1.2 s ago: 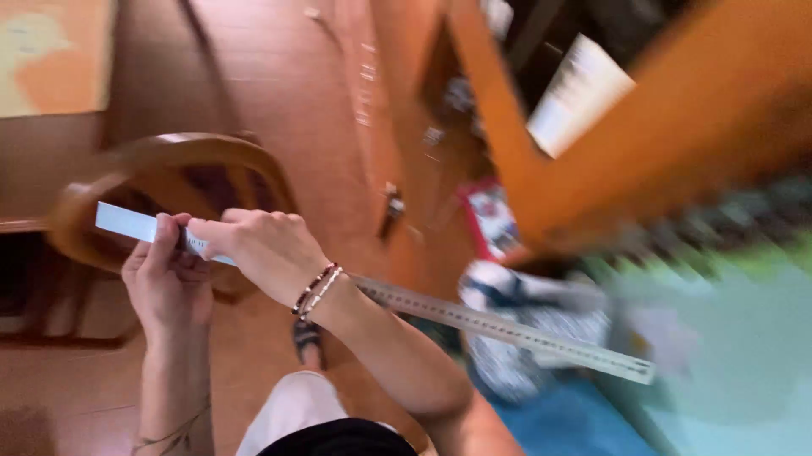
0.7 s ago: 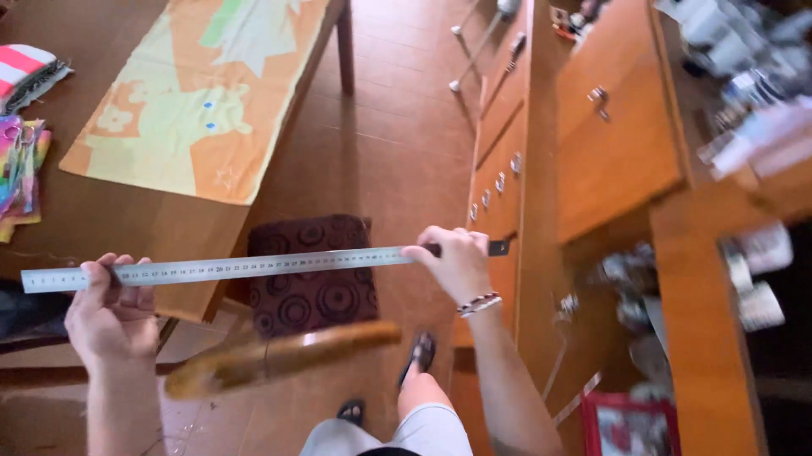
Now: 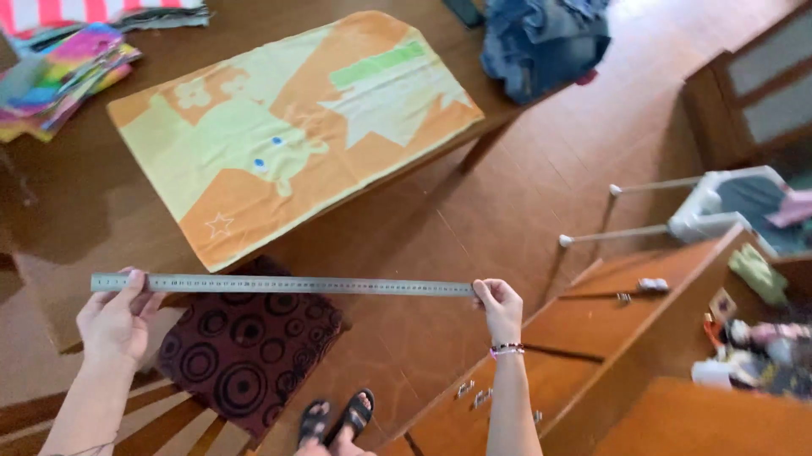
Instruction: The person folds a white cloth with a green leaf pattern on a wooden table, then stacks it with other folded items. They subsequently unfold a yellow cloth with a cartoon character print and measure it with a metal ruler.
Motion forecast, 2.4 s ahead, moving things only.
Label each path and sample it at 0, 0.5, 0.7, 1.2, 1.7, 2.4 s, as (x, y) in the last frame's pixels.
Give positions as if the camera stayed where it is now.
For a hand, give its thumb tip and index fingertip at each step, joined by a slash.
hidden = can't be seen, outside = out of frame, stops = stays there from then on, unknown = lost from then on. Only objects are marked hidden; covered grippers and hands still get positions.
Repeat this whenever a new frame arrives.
long metal ruler: (287, 285) (291, 185) (283, 122) (247, 88) (254, 88) (246, 97)
left hand: (140, 279)/(131, 276) (127, 226)/(122, 220) (139, 165)/(132, 164) (132, 145)/(116, 137) (138, 151)/(119, 143) (186, 123)/(167, 115)
right hand: (477, 284)/(477, 291) (451, 139)/(449, 136) (430, 78)/(426, 75) (368, 42)/(366, 43) (364, 43)/(362, 38) (351, 37)/(351, 36)

